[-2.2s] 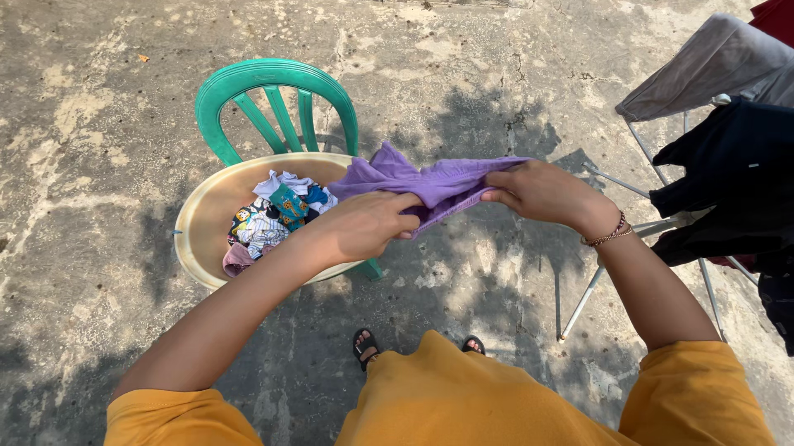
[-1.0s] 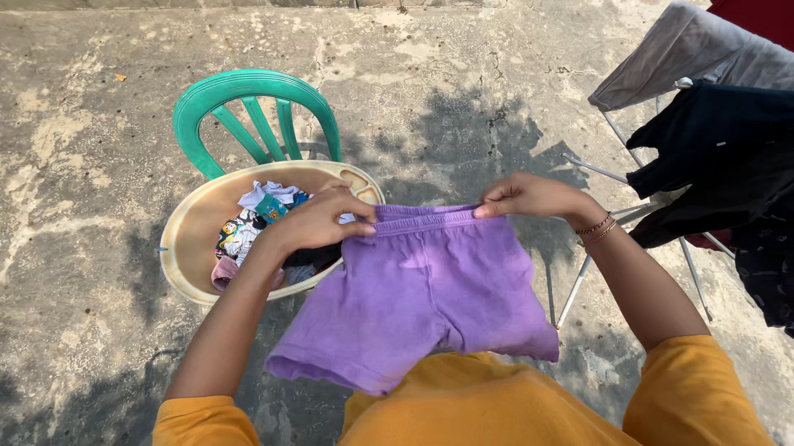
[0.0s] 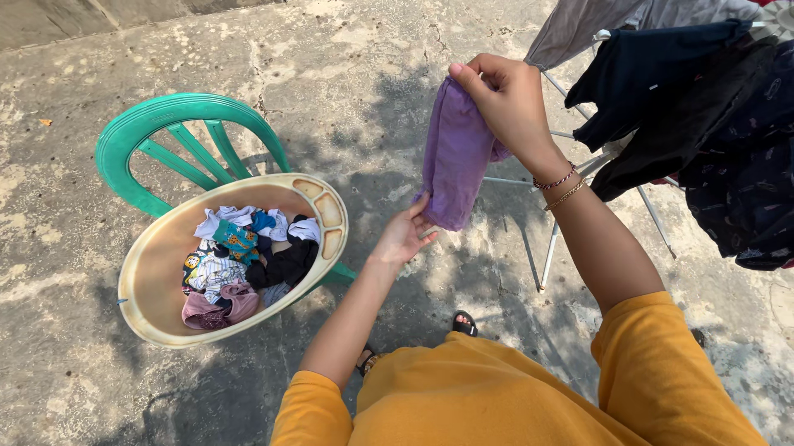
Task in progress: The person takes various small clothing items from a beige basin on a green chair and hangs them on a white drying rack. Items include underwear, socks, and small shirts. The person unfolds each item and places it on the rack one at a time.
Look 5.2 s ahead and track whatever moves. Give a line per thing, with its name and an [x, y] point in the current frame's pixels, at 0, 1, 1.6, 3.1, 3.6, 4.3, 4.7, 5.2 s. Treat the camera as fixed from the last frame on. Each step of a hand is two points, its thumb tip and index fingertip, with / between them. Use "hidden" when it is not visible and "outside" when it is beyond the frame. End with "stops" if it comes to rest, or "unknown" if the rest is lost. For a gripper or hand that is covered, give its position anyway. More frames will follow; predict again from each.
purple shorts: [457, 151] [527, 186] [537, 154] [642, 194] stops
navy and striped shirt with number 53: [295, 238] [295, 238] [295, 238] [295, 238] [295, 238] [273, 237] [263, 245] [191, 226]
small black garment: [280, 266] [280, 266] [280, 266] [280, 266] [280, 266] [225, 280] [247, 277] [239, 265]
small white garment: [305, 230] [305, 230] [305, 230] [305, 230] [305, 230] [304, 238] [303, 255] [303, 255]
left hand: [416, 197]/[427, 204] [483, 209]/[478, 198] [483, 191]/[477, 193] [320, 276]/[322, 274] [265, 316]/[268, 312] [230, 283]/[222, 279] [262, 295]/[258, 292] [252, 250]/[248, 242]
right hand: [458, 76]/[469, 91] [561, 166]/[563, 160] [524, 165]/[528, 164] [395, 249]/[397, 246] [339, 271]/[326, 248] [321, 267]/[309, 259] [313, 244]/[316, 239] [287, 250]/[288, 229]

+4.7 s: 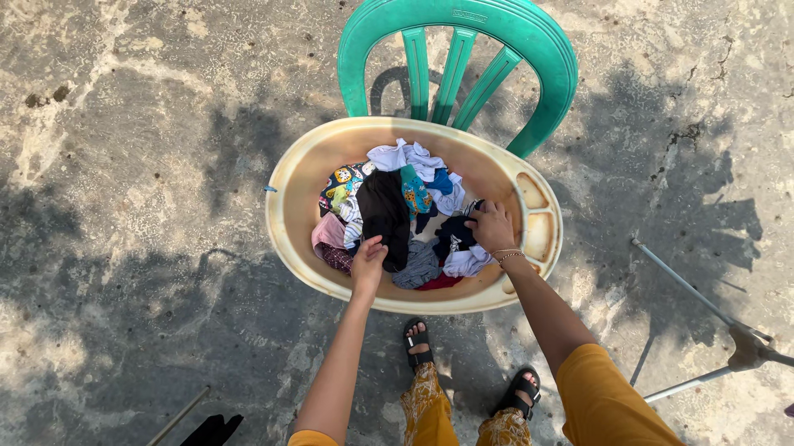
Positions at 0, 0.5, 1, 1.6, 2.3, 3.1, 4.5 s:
navy and striped shirt with number 53: [459, 230] [529, 276] [771, 433] outside outside outside outside
left hand: [388, 245]/[382, 234] [447, 231]/[447, 218] [564, 259]/[578, 259] outside/[782, 322] [686, 353]/[678, 312] [764, 365]/[767, 322] outside
right hand: [467, 224]/[471, 219] [508, 277]/[518, 249] [702, 300]/[675, 280] outside outside outside outside

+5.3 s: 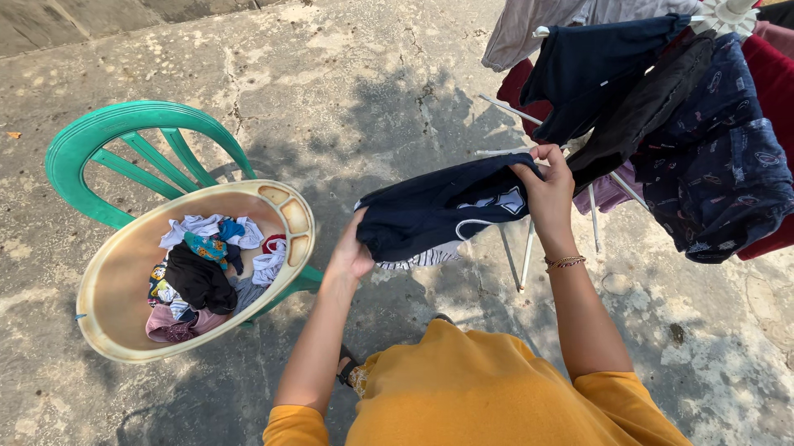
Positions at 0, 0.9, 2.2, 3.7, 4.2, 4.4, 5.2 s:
navy and striped shirt with number 53: [440, 211] [406, 203] [441, 70] [427, 228] [388, 169] [364, 157] [466, 194]
left hand: [370, 204]/[391, 204] [326, 191]/[338, 192] [263, 147]/[255, 143] [336, 181]/[350, 172] [285, 149]/[298, 144] [275, 143]/[275, 131] [415, 184]/[427, 200]
right hand: [509, 165]/[519, 158] [498, 154]/[500, 155] [597, 88]/[605, 64] [545, 264]/[534, 242] [491, 168]/[482, 165] [458, 133]/[458, 118] [519, 192]/[520, 194]

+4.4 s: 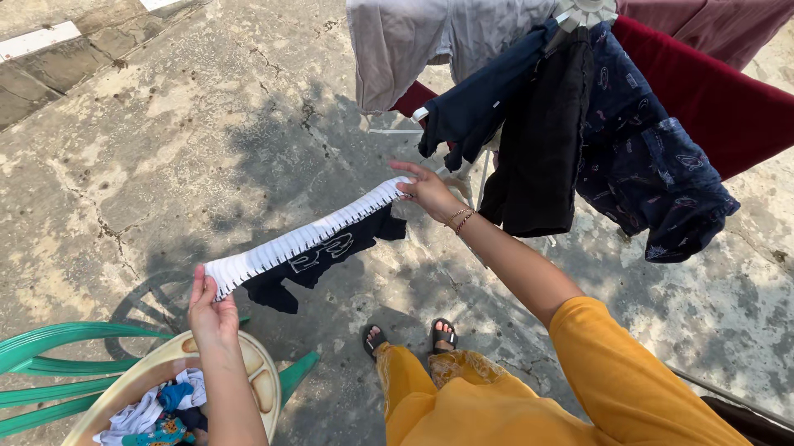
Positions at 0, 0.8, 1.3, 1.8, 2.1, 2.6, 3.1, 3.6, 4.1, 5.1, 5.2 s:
navy and striped shirt with number 53: [316, 248] [404, 197] [395, 180] [398, 165] [411, 169] [415, 166] [411, 163] [411, 173] [466, 194] hidden hidden
small white garment: [264, 389] [264, 389] [264, 389] [264, 389] [264, 389] [264, 389] [264, 389] [264, 389] [264, 389] [285, 401] [276, 390]
left hand: [210, 278]/[203, 263] [371, 235]/[390, 245] [373, 227]/[387, 230] [380, 219]/[383, 222] [396, 230]/[391, 222] [401, 237]/[398, 231] [404, 241]/[398, 236] [399, 245]/[383, 247] [391, 267]/[389, 265] outside outside
right hand: [400, 184]/[392, 168] [471, 200]/[472, 201] [453, 160]/[457, 154] [471, 141]/[476, 130] [481, 136]/[484, 130] [481, 132]/[491, 126] [475, 128]/[481, 122] [431, 195]/[431, 187] [475, 224]/[481, 226] [283, 397]/[273, 389] [261, 411]/[253, 405]

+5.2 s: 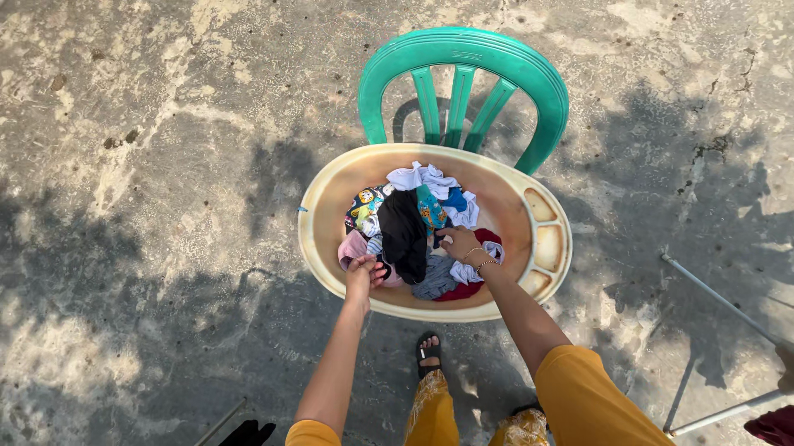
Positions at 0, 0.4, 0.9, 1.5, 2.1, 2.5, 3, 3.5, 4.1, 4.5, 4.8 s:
small black garment: [402, 233] [388, 222] [461, 223] stops
light striped garment with dark cuffs: [375, 235] [375, 235] [381, 226] [396, 225] [473, 254] [548, 298] [602, 319] [597, 338] [597, 341] [607, 339] [652, 376]
left hand: [373, 257]/[374, 253] [363, 251]/[365, 248] [356, 251]/[358, 248] [387, 240]/[388, 215] [442, 248]/[437, 238] [562, 289]/[573, 295] [601, 318]/[612, 309] [592, 336]/[598, 321] [611, 347]/[617, 325] [642, 359]/[644, 341] [650, 352]/[657, 344]
right hand: [437, 241]/[434, 230] [402, 245]/[403, 228] [399, 228]/[393, 213] [405, 240]/[396, 234] [528, 254]/[517, 236] [602, 314]/[605, 288] [642, 358]/[644, 328] [669, 357]/[671, 328] [648, 355]/[659, 337] [681, 338]/[656, 323] [770, 407]/[727, 405]

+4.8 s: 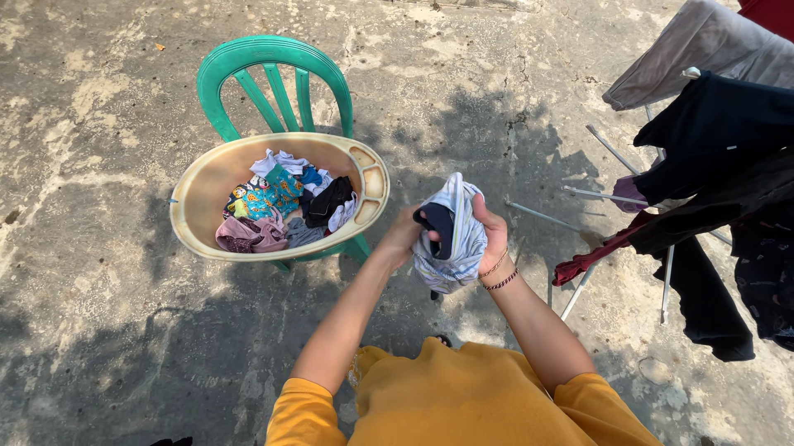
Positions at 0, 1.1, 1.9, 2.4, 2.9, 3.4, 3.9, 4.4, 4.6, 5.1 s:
light striped garment with dark cuffs: [449, 235] [426, 235] [423, 232] [427, 218] [423, 228] [447, 223] [450, 218] [453, 230] [453, 224] [437, 218]
left hand: [431, 211]/[441, 208] [440, 196]/[456, 211] [404, 216]/[405, 203] [402, 213]/[405, 200] [410, 209]/[418, 205] [412, 202]/[415, 199] [429, 210]/[432, 195] [414, 212]/[422, 201] [417, 215]/[411, 206] [365, 212]/[352, 170]
right hand: [477, 197]/[446, 201] [448, 232]/[439, 204] [438, 213]/[435, 196] [437, 210]/[436, 199] [451, 206]/[433, 197] [473, 202]/[446, 197] [440, 215]/[435, 204] [464, 227]/[450, 204] [448, 231]/[449, 233] [438, 210]/[437, 202]

